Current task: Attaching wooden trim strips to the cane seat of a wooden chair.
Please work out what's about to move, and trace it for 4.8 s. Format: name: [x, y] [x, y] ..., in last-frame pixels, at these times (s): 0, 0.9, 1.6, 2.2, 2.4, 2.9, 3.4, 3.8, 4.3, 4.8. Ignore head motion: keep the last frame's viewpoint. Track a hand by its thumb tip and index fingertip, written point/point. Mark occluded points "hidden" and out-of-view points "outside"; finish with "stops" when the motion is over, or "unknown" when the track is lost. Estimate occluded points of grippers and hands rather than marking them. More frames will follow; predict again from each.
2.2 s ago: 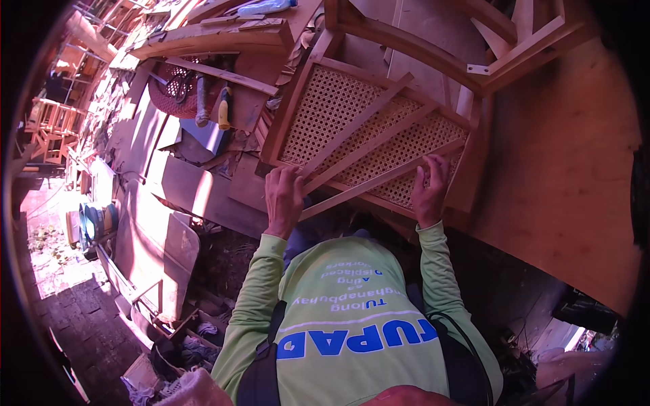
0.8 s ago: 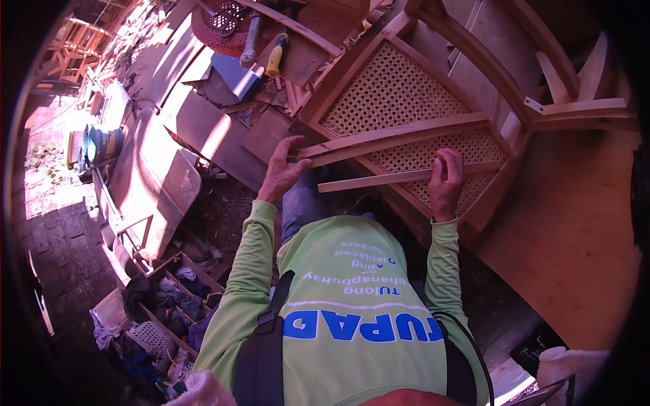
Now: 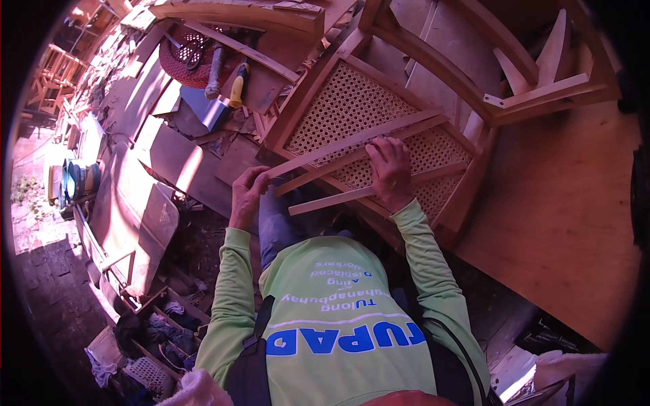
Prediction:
thin wooden trim strip: [351, 140] [361, 141] [425, 124] [416, 111] [414, 109] [414, 103] [417, 111] [421, 112] [425, 116] [421, 112]
thin wooden trim strip: [361, 153] [363, 183] [363, 183] [363, 183] [363, 183] [363, 183] [363, 183] [363, 183] [370, 174] [312, 161]
left hand: [267, 171]/[272, 169] [262, 164]/[267, 161] [290, 163]/[288, 152] [316, 145]/[317, 132] [368, 115]/[376, 101] [382, 102]/[395, 93] [373, 96]/[383, 91] [367, 131]/[377, 120] [347, 177]/[348, 171] [290, 179]/[289, 173]
right hand: [376, 159]/[375, 146] [355, 146]/[348, 138] [421, 126]/[423, 113] [418, 120]/[420, 108] [419, 123]/[421, 112] [421, 128]/[425, 118] [408, 124]/[414, 117] [414, 117]/[418, 114] stops

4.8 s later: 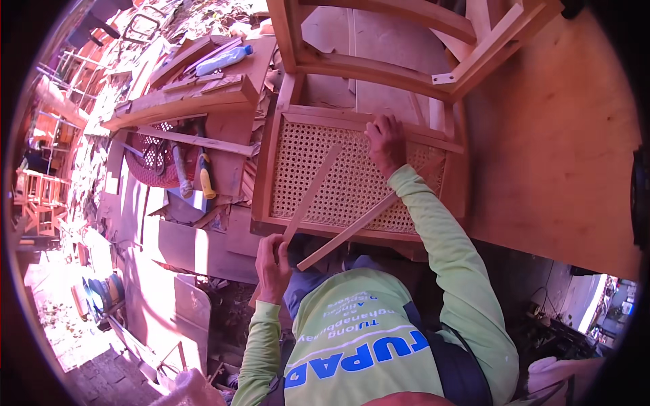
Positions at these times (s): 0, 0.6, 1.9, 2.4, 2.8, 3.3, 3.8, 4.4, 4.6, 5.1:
thin wooden trim strip: [298, 218] [289, 208] [330, 206] [324, 207] [300, 227] [288, 219] [292, 221] [306, 214] [320, 201] [330, 208]
thin wooden trim strip: [371, 214] [371, 214] [371, 214] [371, 214] [371, 214] [371, 214] [372, 221] [376, 225] [384, 227] [346, 165]
left hand: [286, 242]/[283, 237] [284, 224]/[277, 217] [325, 209]/[324, 202] [319, 213]/[318, 204] [293, 239]/[289, 230] [287, 240]/[279, 231] [290, 242]/[282, 234] [308, 222]/[301, 212] [321, 208]/[318, 196] [307, 237]/[307, 232]
right hand: [367, 133]/[370, 129] [372, 145]/[369, 125] [369, 127]/[375, 118] [376, 114]/[386, 101] [396, 167]/[396, 160] [398, 163]/[397, 151] [392, 207]/[392, 200] [393, 221]/[390, 210] [401, 227]/[396, 214] [403, 147]/[405, 133]

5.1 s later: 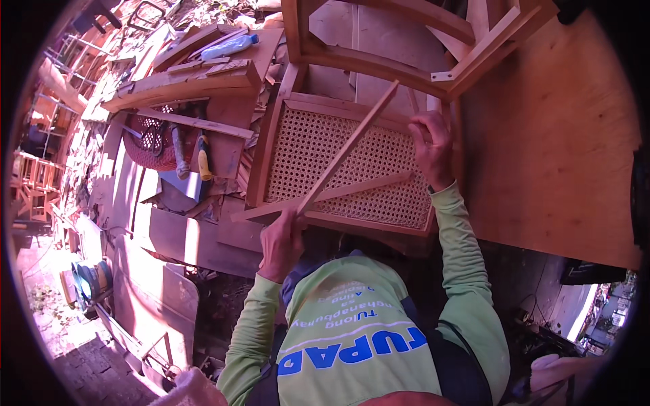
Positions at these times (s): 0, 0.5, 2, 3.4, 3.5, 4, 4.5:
thin wooden trim strip: [343, 153] [214, 176] [366, 197] stops
left hand: [301, 223]/[302, 218] [240, 213]/[248, 206] [360, 176]/[360, 165] [332, 114]/[334, 106] [323, 107]/[328, 99] [317, 115]/[319, 112] [315, 114]/[315, 111]
right hand: [400, 138]/[403, 125] [390, 130]/[388, 122] [383, 128]/[381, 115] [358, 124]/[367, 117] [356, 122]/[366, 117] [351, 125]/[363, 118] [376, 123]/[379, 113]

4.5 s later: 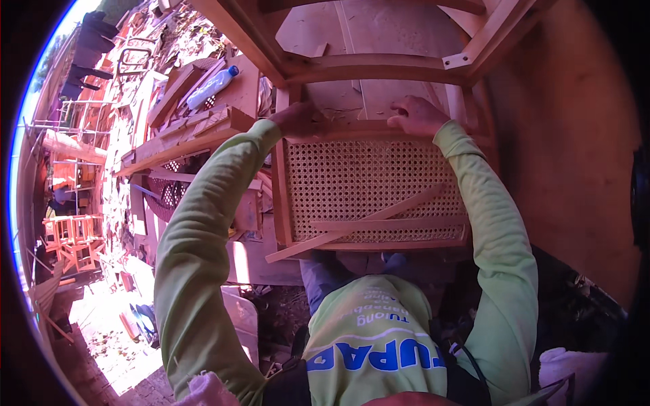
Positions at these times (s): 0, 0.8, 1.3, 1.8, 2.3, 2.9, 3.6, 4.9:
thin wooden trim strip: [390, 224] [390, 224] [390, 224] [390, 224] [390, 224] [390, 224] [389, 230] [318, 277]
left hand: [323, 133]/[323, 128] [331, 133]/[334, 123] [304, 137]/[313, 123] [370, 139]/[369, 118] [373, 142]/[372, 124] [321, 209]/[317, 197] [371, 228]/[374, 212] [294, 199]/[293, 196]
right hand: [392, 129]/[394, 114] [420, 137]/[421, 123] [392, 137]/[398, 125] [393, 131]/[396, 122] [396, 134]/[396, 114] [385, 131]/[379, 111] [387, 132]/[374, 116] [384, 130]/[372, 114]

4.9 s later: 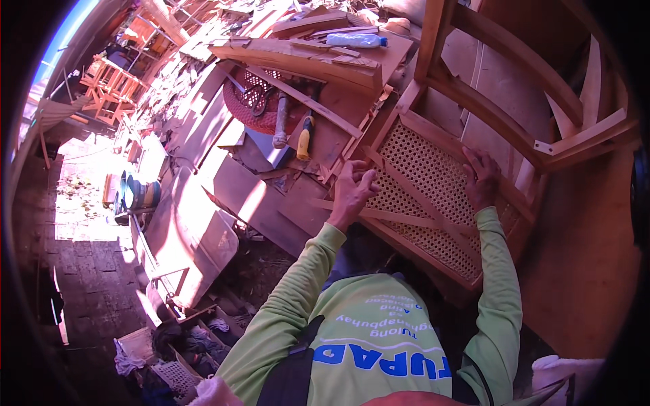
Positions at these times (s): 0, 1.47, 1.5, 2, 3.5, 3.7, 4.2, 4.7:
thin wooden trim strip: [394, 217] [394, 217] [394, 217] [394, 217] [394, 217] [394, 217] [389, 218] [398, 231]
thin wooden trim strip: [305, 99] [318, 101] [313, 105] [359, 165] [366, 175] [366, 174] [364, 176] [360, 178]
left hand: [371, 167]/[368, 165] [337, 109]/[341, 113] [334, 115]/[338, 119] [330, 244]/[321, 236] [332, 243]/[329, 230] [332, 241]/[330, 226] [328, 241]/[329, 222] [325, 239]/[330, 217]
right hand: [466, 164]/[465, 146] [467, 164]/[467, 146] [466, 164]/[466, 146] [409, 183]/[413, 162] [398, 160]/[388, 134] [399, 159]/[388, 133] [396, 213]/[394, 195] [414, 238]/[411, 227]

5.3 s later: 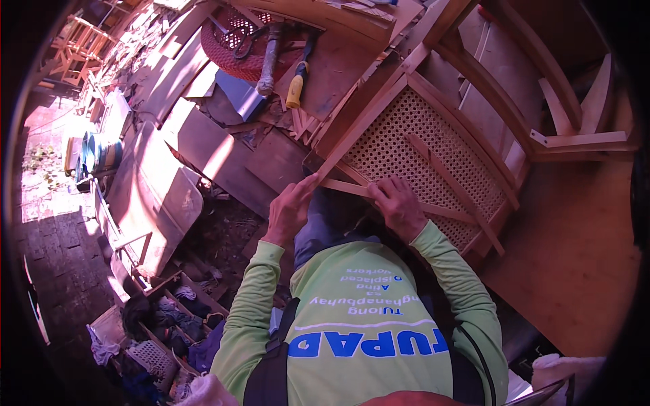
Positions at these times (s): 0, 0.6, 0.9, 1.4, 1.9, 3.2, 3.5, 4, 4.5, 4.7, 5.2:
thin wooden trim strip: [394, 198] [399, 205] [400, 209] [404, 174] [409, 154] [507, 220] [460, 231] [422, 237] [409, 227] [415, 219] [401, 208]
thin wooden trim strip: [355, 134] [352, 132] [310, 105] [270, 71] [270, 55] [315, 51] stops
left hand: [309, 196]/[314, 174] [306, 194]/[305, 174] [287, 188]/[282, 174] [280, 157]/[274, 145] [286, 83]/[275, 70] [436, 234]/[446, 220] [408, 226]/[417, 219] [385, 221]/[395, 216] [380, 210]/[390, 204] [384, 201]/[399, 194] [373, 190]/[385, 180]
right hand: [379, 200]/[374, 188] [388, 209]/[383, 200] [386, 211]/[383, 201] [395, 172]/[396, 161] [404, 147]/[400, 132] [544, 215]/[545, 204] [501, 238]/[501, 231] [461, 270]/[469, 265] [454, 271]/[463, 262] [463, 269]/[470, 263] [458, 257]/[464, 251]

